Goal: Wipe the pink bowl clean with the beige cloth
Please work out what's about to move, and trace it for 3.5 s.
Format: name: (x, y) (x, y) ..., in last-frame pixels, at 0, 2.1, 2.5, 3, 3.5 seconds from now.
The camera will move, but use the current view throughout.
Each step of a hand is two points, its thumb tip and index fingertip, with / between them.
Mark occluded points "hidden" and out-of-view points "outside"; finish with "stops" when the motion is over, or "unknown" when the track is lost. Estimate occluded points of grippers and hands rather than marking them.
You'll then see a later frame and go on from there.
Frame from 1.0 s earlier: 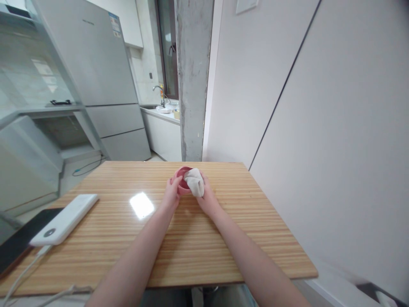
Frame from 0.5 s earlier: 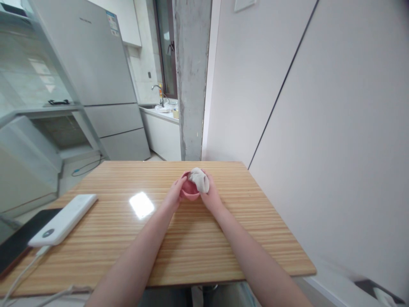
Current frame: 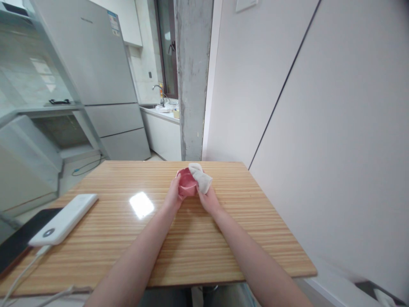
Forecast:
beige cloth: (201, 178) (213, 178) (209, 179) (206, 182) (206, 182)
right hand: (194, 184)/(192, 172) (207, 176)/(201, 176) (203, 178)/(198, 179) (200, 180)/(196, 182) (200, 180)/(196, 181)

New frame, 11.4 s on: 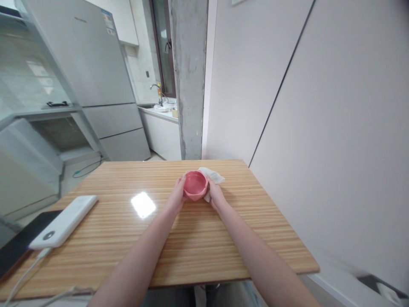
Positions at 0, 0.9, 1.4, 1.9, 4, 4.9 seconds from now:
pink bowl: (196, 186) (189, 180) (184, 177) (207, 179) (243, 179) (243, 179)
beige cloth: (212, 178) (204, 187) (198, 198) (198, 201) (192, 186) (196, 188)
left hand: (186, 174)/(188, 176) (177, 171)/(184, 172) (170, 171)/(178, 169) unknown
right hand: (206, 176)/(203, 176) (203, 175)/(199, 176) (201, 184)/(206, 180) (215, 175)/(212, 169) (217, 177)/(218, 173) (218, 184)/(218, 174)

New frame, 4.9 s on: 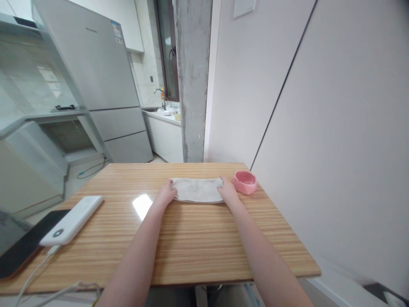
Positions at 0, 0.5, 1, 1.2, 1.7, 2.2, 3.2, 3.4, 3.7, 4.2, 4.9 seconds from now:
pink bowl: (245, 182) (245, 182) (245, 182) (245, 182) (245, 182) (245, 182) (245, 182) (245, 182) (245, 182) (239, 176) (186, 174)
beige cloth: (197, 190) (194, 188) (194, 189) (195, 190) (234, 211) (260, 217) stops
right hand: (219, 187)/(219, 176) (212, 191)/(208, 188) (205, 188)/(207, 189) (207, 190)/(206, 189) (245, 202)/(241, 195) (243, 201)/(241, 189) (198, 195)/(190, 189) (201, 191)/(193, 182) (239, 177)/(245, 171) (235, 180)/(233, 181) (205, 184)/(206, 173)

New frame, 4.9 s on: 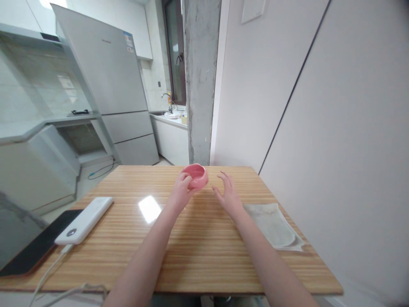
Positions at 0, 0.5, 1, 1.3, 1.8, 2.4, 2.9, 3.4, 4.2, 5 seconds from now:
pink bowl: (195, 177) (141, 182) (137, 186) (138, 187) (138, 187) (138, 187) (138, 187) (138, 187) (138, 187) (167, 175)
beige cloth: (273, 226) (273, 226) (273, 226) (276, 226) (210, 217) (126, 224) (118, 226) stops
left hand: (196, 187)/(193, 187) (148, 187)/(144, 185) (146, 189)/(142, 187) (156, 183)/(152, 178) (199, 210)/(197, 192) (110, 217)/(112, 201) (202, 199)/(207, 191) (205, 201)/(210, 198) (179, 177)/(179, 174) (175, 180)/(174, 181)
right hand: (213, 188)/(214, 177) (213, 190)/(211, 183) (227, 188)/(225, 187) (239, 211)/(236, 207) (207, 190)/(208, 188) (207, 194)/(206, 194) (211, 193)/(207, 183) (206, 198)/(199, 192) (201, 190)/(198, 189) (206, 184)/(204, 186)

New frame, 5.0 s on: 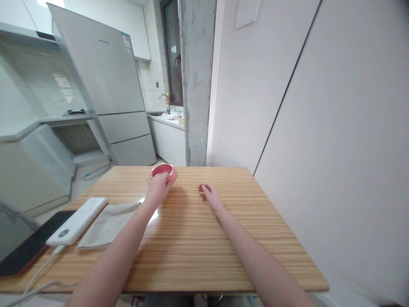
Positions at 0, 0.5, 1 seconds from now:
pink bowl: (163, 176) (200, 191) (199, 193)
left hand: (171, 180)/(170, 181) (205, 200)/(204, 201) (140, 194)/(147, 186)

